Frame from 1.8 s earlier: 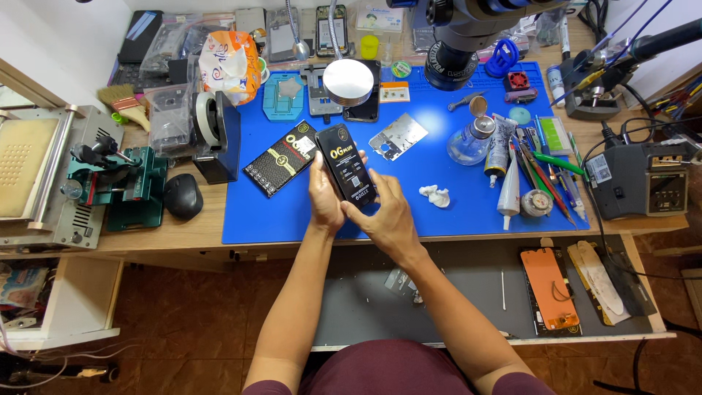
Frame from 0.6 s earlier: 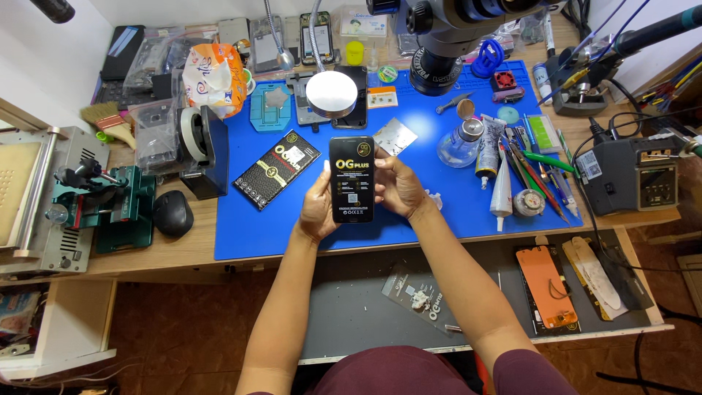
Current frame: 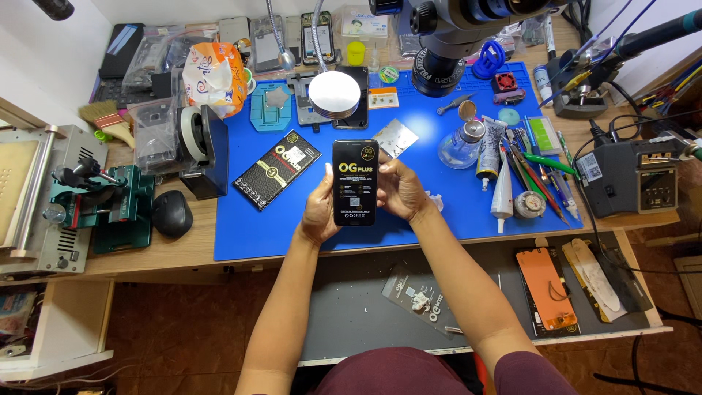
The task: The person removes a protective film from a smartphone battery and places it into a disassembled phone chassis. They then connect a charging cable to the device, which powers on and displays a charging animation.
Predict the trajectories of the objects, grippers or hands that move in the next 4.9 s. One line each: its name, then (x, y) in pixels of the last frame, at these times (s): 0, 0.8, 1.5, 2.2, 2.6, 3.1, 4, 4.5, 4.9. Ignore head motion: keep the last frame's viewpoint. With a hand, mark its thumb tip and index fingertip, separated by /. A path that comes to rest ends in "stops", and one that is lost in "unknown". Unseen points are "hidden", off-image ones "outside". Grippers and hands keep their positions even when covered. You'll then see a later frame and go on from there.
left hand: (334, 174)/(362, 166) (329, 173)/(358, 167) (327, 178)/(349, 177) (328, 174)/(357, 170) (327, 175)/(357, 170) (326, 174)/(359, 169) (327, 174)/(359, 168) (327, 175)/(354, 170) (326, 174)/(352, 172)

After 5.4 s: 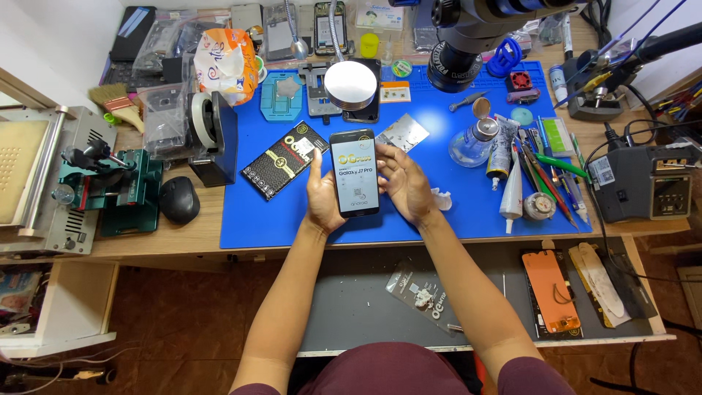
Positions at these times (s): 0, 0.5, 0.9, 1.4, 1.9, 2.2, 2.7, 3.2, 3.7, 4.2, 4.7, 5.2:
black smartphone with OG Plus screen film: (354, 173) (355, 173) (354, 172) (354, 173) (356, 175) (359, 179) (361, 178) (359, 180) (362, 181) (364, 181) (347, 164) (351, 159)
left hand: (315, 155)/(366, 155) (315, 151)/(371, 155) (314, 152)/(370, 155) (315, 153)/(372, 157) (319, 154)/(374, 158) (322, 155)/(377, 163) (345, 164)/(379, 163) (335, 160)/(376, 163) (338, 162)/(380, 165) (337, 160)/(381, 166) (311, 146)/(367, 147) (314, 146)/(373, 146)
right hand: (396, 153)/(373, 150) (388, 174)/(392, 179) (393, 172)/(387, 173) (398, 171)/(390, 188) (391, 162)/(382, 172) (369, 143)/(369, 137) (379, 145)/(373, 138) (378, 150)/(376, 140) (377, 149)/(374, 139) (375, 143)/(374, 134) (371, 209)/(368, 192) (370, 205)/(369, 193)

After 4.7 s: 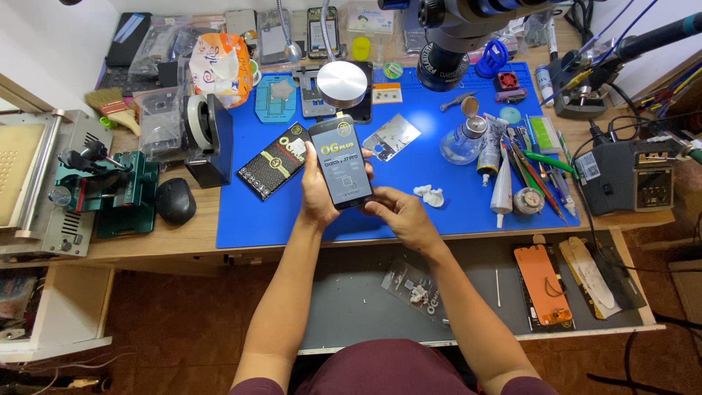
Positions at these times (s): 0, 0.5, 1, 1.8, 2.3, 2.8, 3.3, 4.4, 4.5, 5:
black smartphone with OG Plus screen film: (341, 163) (345, 158) (355, 153) (358, 167) (361, 169) (359, 167) (352, 163) (366, 169) (380, 175) outside
left hand: (306, 146)/(360, 146) (309, 146)/(366, 145) (331, 157)/(381, 155) (330, 159)/(376, 156) (335, 156)/(375, 161) (332, 155)/(376, 163) (324, 156)/(373, 156) (338, 163)/(381, 160) (355, 171)/(394, 163) outside
right hand: (366, 206)/(362, 191) (364, 203)/(363, 191) (365, 199)/(366, 191) (395, 163)/(382, 158) (386, 161)/(378, 156) (387, 156)/(373, 153) (429, 206)/(442, 182) (474, 147)/(455, 161) (529, 116)/(518, 120) outside

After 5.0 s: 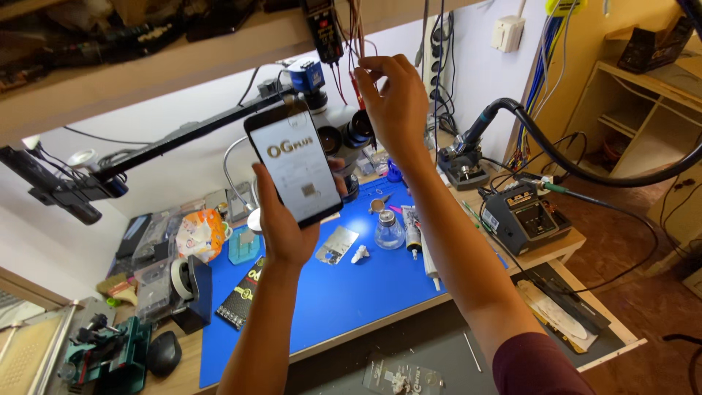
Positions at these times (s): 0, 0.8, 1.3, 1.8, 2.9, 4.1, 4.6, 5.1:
black smartphone with OG Plus screen film: (294, 162) (296, 127) (280, 133) (272, 138) (265, 51) (191, 74) (231, 10) (247, 26)
beige charging cable: (360, 49) (399, 26) (386, 16) hidden (359, 3) outside outside outside
left hand: (257, 173)/(313, 146) (258, 131)/(314, 108) (239, 138)/(296, 108) (232, 147)/(290, 113) (207, 56)/(303, 31) (130, 83)/(195, 35) (152, 1)/outside (176, 16)/outside
right hand: (359, 75)/(360, 70) (395, 34)/(393, 27) (396, 41)/(376, 54) outside (372, 30)/(346, 32) outside (334, 79)/(299, 64) outside

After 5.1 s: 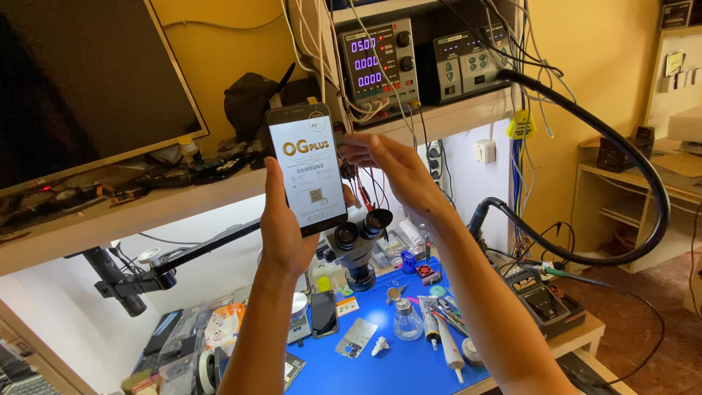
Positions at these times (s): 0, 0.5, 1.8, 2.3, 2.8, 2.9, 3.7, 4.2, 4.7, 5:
black smartphone with OG Plus screen film: (307, 169) (329, 209) (295, 232) (297, 233) (300, 230) (294, 234) (247, 255) (242, 265) (250, 276) (271, 284)
beige charging cable: (347, 115) (357, 128) (372, 120) (394, 117) (368, 87) (368, 90) (370, 121) (371, 145) (381, 226) (373, 253)
left hand: (271, 167)/(322, 150) (294, 204)/(353, 199) (265, 232)/(306, 212) (267, 233)/(308, 211) (269, 231)/(310, 208) (262, 235)/(301, 209) (213, 271)/(249, 233) (207, 283)/(244, 242) (218, 292)/(254, 251) (242, 300)/(280, 264)
right hand: (369, 144)/(346, 144) (365, 145)/(357, 149) (347, 140)/(405, 107) (388, 138)/(387, 141) (374, 68)/(380, 74) (358, 69)/(364, 79) (377, 91)/(369, 95) (379, 149)/(367, 140) (410, 276)/(398, 265) (391, 305)/(388, 303)

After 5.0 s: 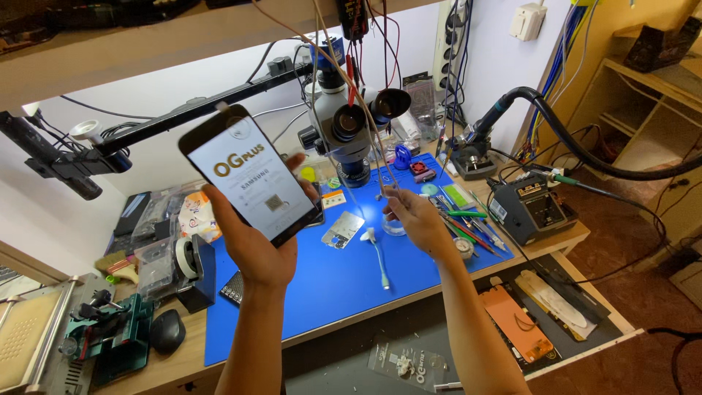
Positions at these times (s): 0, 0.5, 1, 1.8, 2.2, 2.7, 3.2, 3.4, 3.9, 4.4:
black smartphone with OG Plus screen film: (249, 177) (309, 231) (312, 234) (306, 234) (299, 241) (301, 251) (305, 279) (298, 270) (313, 262) (311, 259)
beige charging cable: (373, 143) (366, 148) (365, 150) (369, 199) (328, 186) (338, 205) (374, 238) (376, 243) (380, 235) (371, 233)
left hand: (209, 196)/(259, 150) (280, 238)/(310, 205) (283, 241)/(323, 213) (281, 244)/(308, 212) (274, 253)/(303, 219) (275, 259)/(304, 230) (282, 282)/(312, 262) (277, 275)/(303, 256) (290, 267)/(316, 247) (288, 267)/(312, 245)
right hand: (390, 204)/(384, 200) (377, 146)/(383, 127) (354, 75)/(359, 80) (362, 247)/(356, 241) (342, 224)/(337, 208) (385, 246)/(379, 235) (396, 269)/(395, 266) (403, 275)/(409, 271) (345, 290)/(349, 285) (336, 285)/(342, 280)

